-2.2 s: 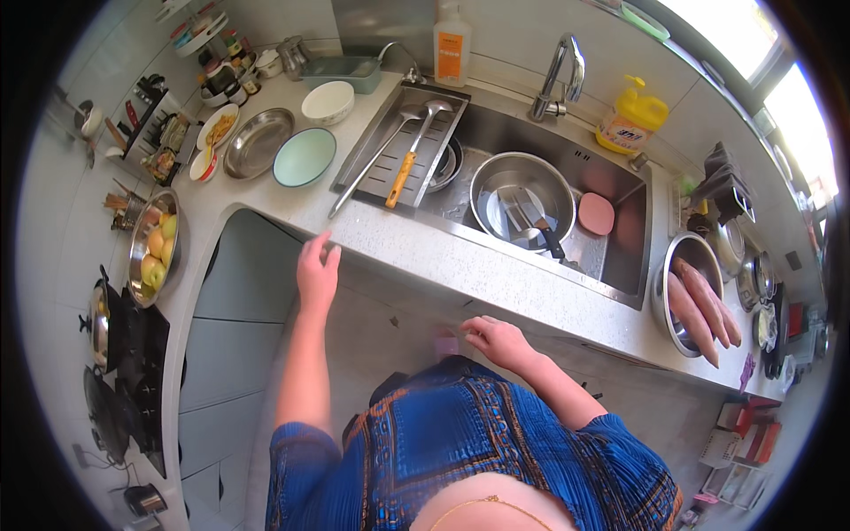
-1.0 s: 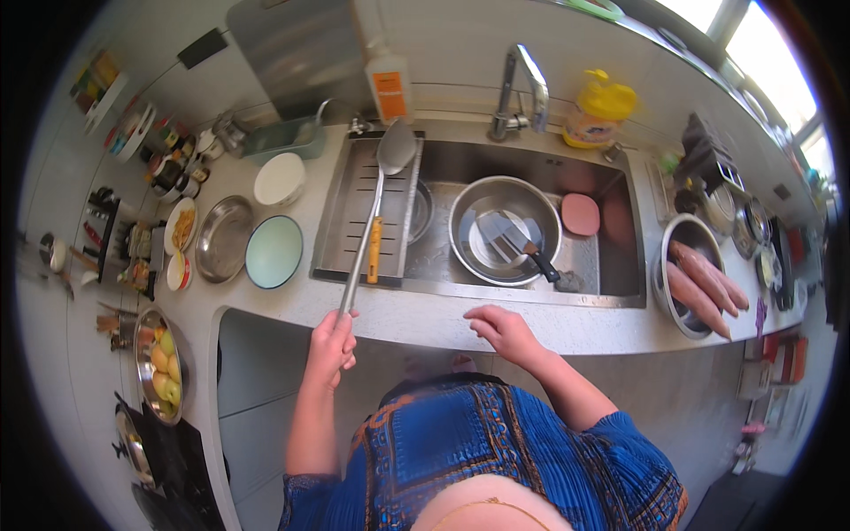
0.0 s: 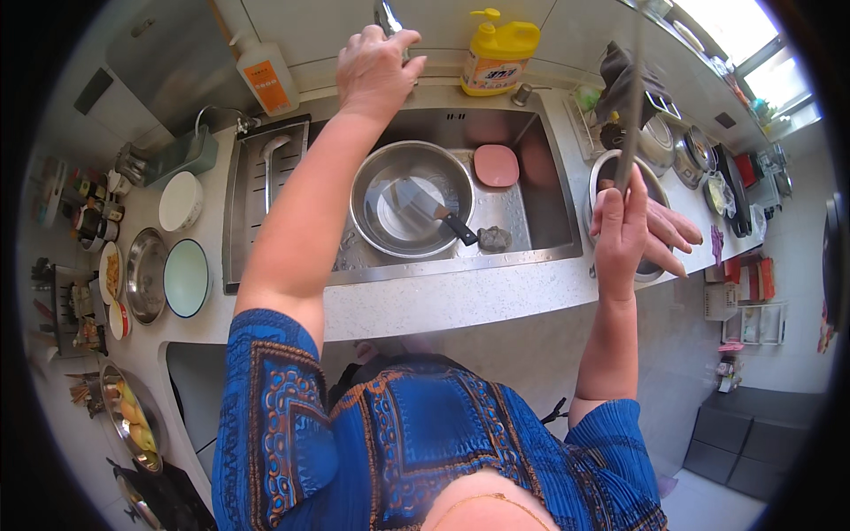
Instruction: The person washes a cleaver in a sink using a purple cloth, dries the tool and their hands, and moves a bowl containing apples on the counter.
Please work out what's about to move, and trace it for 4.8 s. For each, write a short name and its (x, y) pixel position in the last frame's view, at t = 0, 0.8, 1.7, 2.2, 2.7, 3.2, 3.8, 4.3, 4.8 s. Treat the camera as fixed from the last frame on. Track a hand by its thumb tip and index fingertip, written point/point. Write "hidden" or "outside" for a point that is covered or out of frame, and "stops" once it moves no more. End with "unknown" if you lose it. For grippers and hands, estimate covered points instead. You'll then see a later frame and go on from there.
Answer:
long steel spatula: (634, 106) (548, 196) (286, 301) (123, 449) hidden hidden hidden hidden hidden
chrome swivel faucet: (390, 24) (372, 28) stops
left hand: (420, 62)/(415, 40) (311, 235)/(304, 205) (354, 311)/(340, 283) (152, 439)/(153, 433) (79, 424)/(81, 420) (136, 451)/(134, 449) (177, 478)/(175, 477) stops
right hand: (610, 193)/(624, 162) (575, 258)/(580, 238) (422, 271)/(420, 256) (93, 253)/(98, 256) (107, 434)/(100, 428) unknown

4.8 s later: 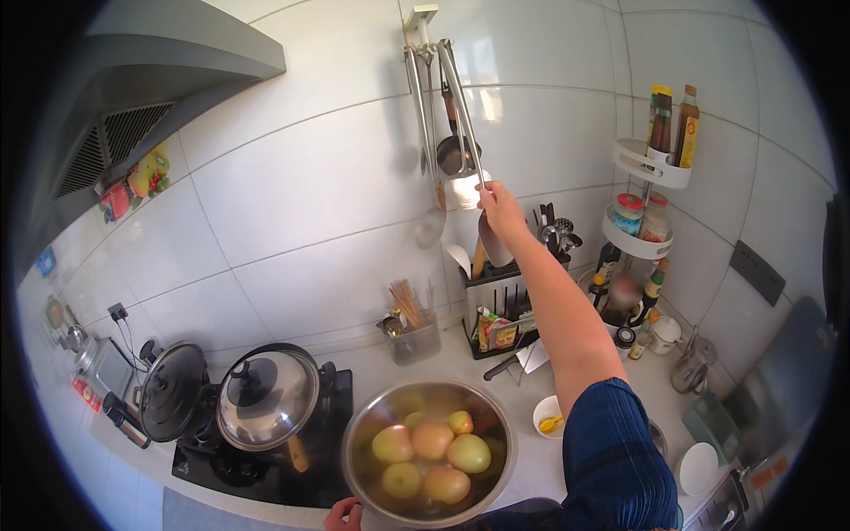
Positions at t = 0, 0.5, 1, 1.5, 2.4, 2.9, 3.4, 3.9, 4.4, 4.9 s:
long steel spatula: (474, 153) (448, 144) stops
left hand: (358, 506)/(355, 499) (355, 508)/(354, 502) (387, 504)/(392, 493) outside outside outside unknown
right hand: (481, 194)/(480, 186) (514, 215)/(516, 198) (572, 452)/(571, 455) unknown

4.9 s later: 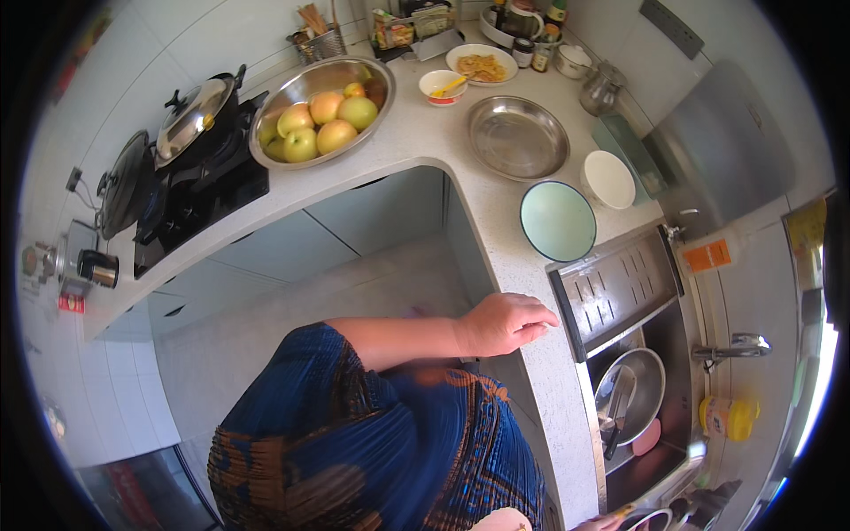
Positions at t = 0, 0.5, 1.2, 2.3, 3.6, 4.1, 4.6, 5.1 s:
steel ladle with yellow wooden handle: (637, 506) (606, 307) (287, 13) outside outside outside outside (779, 351)
left hand: (542, 333)/(552, 327) (580, 362)/(606, 356) (283, 30)/(303, 28) (303, 84)/(302, 70) (271, 144)/(273, 138) (272, 151)/(273, 145) (300, 131)/(305, 126) (437, 171)/(450, 167)
right hand: (615, 510)/(627, 511) (633, 392)/(646, 373) (353, 70)/(358, 49) outside outside outside outside (750, 356)/(748, 363)

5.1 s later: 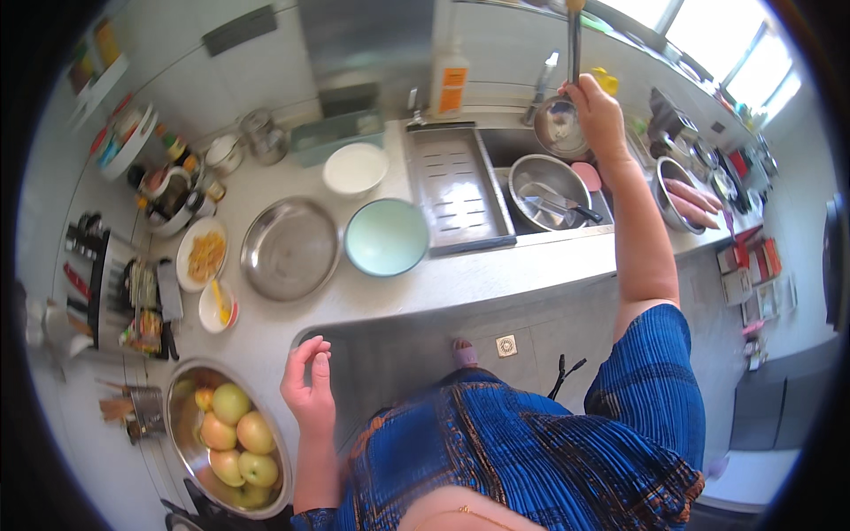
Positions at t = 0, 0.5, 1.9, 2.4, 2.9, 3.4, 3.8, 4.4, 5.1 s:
steel ladle with yellow wooden handle: (575, 56) (566, 156) (645, 197) (655, 187) (631, 204) (507, 199) (485, 201) (451, 212) (440, 213)
left hand: (321, 356)/(318, 341) (523, 164)/(512, 137) (513, 258)/(512, 245) (508, 249)/(507, 239) (513, 255)/(512, 245) (494, 263)/(490, 253) (480, 271)/(475, 261) (482, 272)/(471, 258) (474, 270)/(464, 246)
right hand: (567, 88)/(571, 90) (602, 144)/(598, 135) (656, 215)/(651, 221) (662, 225)/(655, 229) (641, 239)/(636, 237) (531, 224)/(509, 230) (489, 230)/(483, 226) (474, 244)/(463, 235) (475, 253)/(462, 242)

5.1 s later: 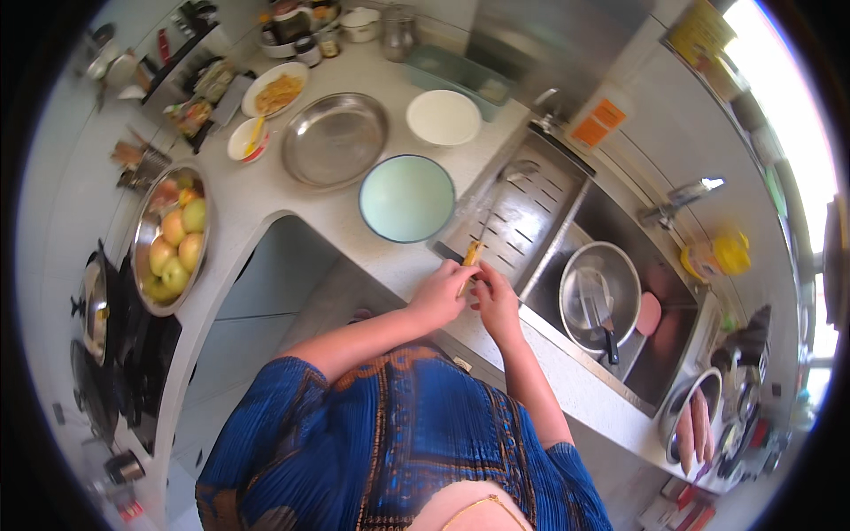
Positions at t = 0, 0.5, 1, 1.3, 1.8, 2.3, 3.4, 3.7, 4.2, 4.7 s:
steel ladle with yellow wooden handle: (486, 224) (493, 236) (483, 246) (478, 250) (461, 262) (427, 284) hidden hidden hidden hidden
left hand: (466, 297)/(479, 271) (461, 286)/(476, 267) (479, 296)/(483, 280) (469, 300)/(462, 291) (462, 317)/(437, 314) (345, 344)/(329, 346) (362, 503)/(365, 508) (350, 509)/(354, 509) (357, 483)/(361, 481) (360, 474)/(362, 472)
right hand: (483, 285)/(484, 265) (486, 301)/(481, 284) (518, 297)/(515, 283) (502, 295)/(498, 282) (505, 304)/(501, 290) (395, 333)/(391, 321) (184, 421)/(178, 419) (149, 420)/(146, 417) (139, 392)/(128, 379) (140, 385)/(133, 372)

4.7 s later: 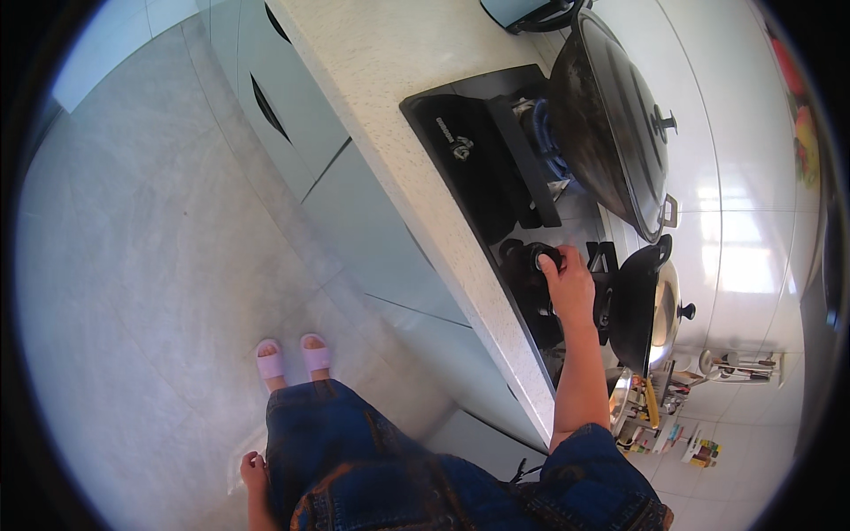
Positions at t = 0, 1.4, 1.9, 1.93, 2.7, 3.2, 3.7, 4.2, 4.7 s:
left hand: (257, 456)/(255, 452) (262, 459)/(260, 456) (263, 461)/(261, 457) (263, 461)/(261, 457) (264, 462)/(261, 458) (266, 462)/(263, 458) (264, 462)/(261, 459) (228, 434)/(227, 431) (199, 375)/(194, 373)
right hand: (544, 258)/(561, 251) (545, 266)/(555, 246) (546, 266)/(556, 245) (546, 266)/(556, 246) (546, 266)/(555, 243) (547, 266)/(556, 243) (545, 267)/(555, 242) (551, 297)/(568, 272) (458, 421)/(461, 400)

